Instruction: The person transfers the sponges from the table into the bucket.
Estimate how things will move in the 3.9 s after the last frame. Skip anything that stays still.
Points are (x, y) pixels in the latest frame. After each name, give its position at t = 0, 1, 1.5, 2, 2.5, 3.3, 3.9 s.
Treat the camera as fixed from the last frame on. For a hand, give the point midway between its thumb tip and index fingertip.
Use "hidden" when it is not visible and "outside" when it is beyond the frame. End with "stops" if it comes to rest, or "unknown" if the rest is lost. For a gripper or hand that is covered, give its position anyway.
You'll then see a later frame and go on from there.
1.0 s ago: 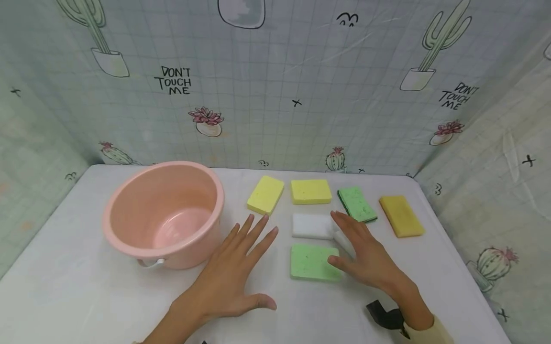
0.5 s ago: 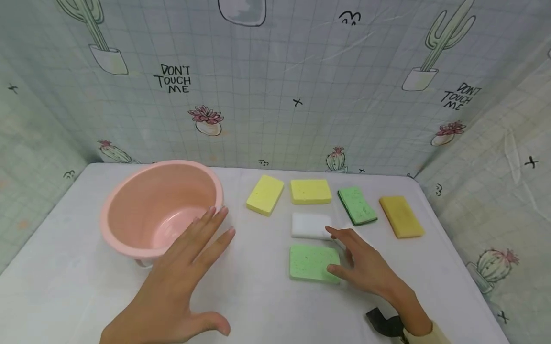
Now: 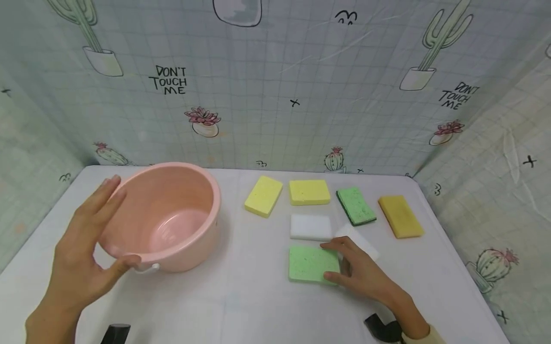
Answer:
large light green sponge: (313, 264) (312, 264) (310, 260) (296, 236) (271, 217) (208, 194) (162, 205)
left hand: (131, 225) (112, 208) stops
right hand: (321, 261) (324, 268) (322, 263) (310, 240) (285, 222) (227, 198) (180, 203)

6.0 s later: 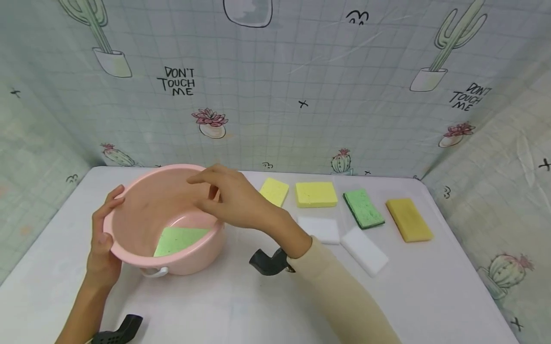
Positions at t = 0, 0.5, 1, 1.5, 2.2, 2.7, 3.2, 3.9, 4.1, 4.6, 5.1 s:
light yellow sponge: (274, 193) (274, 193) (274, 193) (268, 198) (264, 203) (259, 212) (257, 216) (257, 215) (258, 210) (262, 197) (258, 181)
right hand: (190, 193) (240, 186) (263, 195) (272, 193) (279, 196) (269, 207) (269, 216) (270, 217) (272, 213) (277, 203) (277, 188)

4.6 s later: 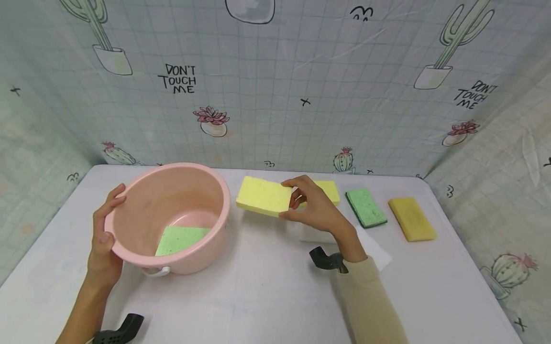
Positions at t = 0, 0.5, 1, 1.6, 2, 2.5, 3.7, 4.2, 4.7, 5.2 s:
light yellow sponge: (264, 197) (260, 180) (231, 177) (190, 191) (170, 201) (158, 215) (178, 237) stops
right hand: (279, 202) (279, 187) (253, 183) (212, 195) (191, 201) (178, 212) (182, 201) (197, 193) (246, 191) (293, 186)

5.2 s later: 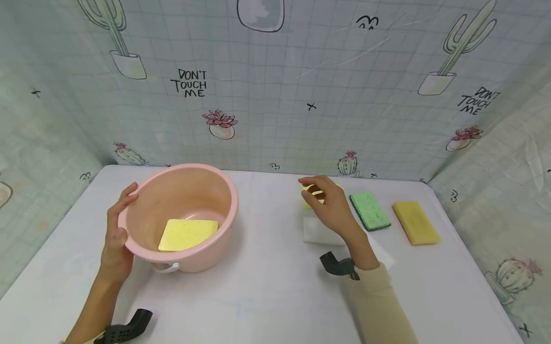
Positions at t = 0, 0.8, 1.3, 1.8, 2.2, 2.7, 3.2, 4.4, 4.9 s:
light yellow sponge: (315, 197) (315, 197) (315, 197) (320, 196) (318, 196) (318, 196) (318, 196) (317, 188) (310, 182)
right hand: (299, 188) (329, 186) (335, 188) (334, 191) (329, 196) (328, 201) (329, 201) (330, 193) (325, 186)

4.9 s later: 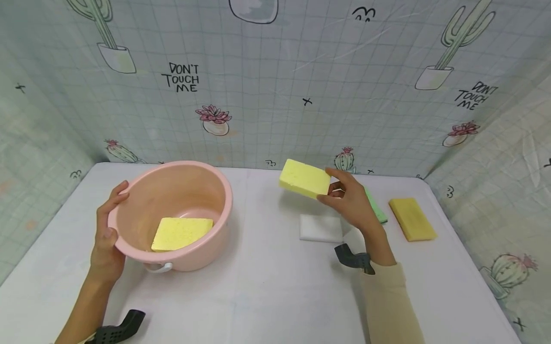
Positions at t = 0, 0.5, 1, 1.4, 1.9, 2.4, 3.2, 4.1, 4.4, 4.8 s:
light yellow sponge: (305, 180) (287, 175) (255, 172) (222, 178) (180, 197) (165, 210) (161, 216) (177, 231) stops
right hand: (321, 183) (305, 181) (276, 177) (244, 181) (201, 196) (183, 208) (171, 206) (181, 197) (192, 198) (214, 197)

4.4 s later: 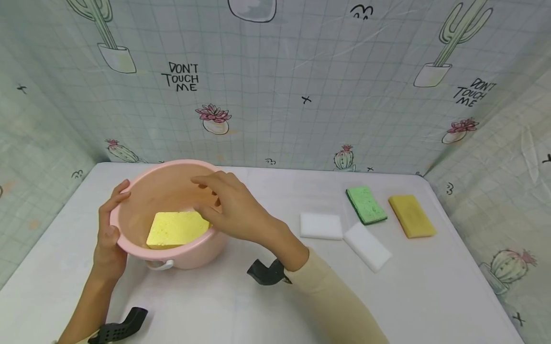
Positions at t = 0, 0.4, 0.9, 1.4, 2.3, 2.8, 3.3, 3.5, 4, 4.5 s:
right hand: (192, 196) (214, 195) (258, 198) (298, 205) (357, 209) (373, 208) stops

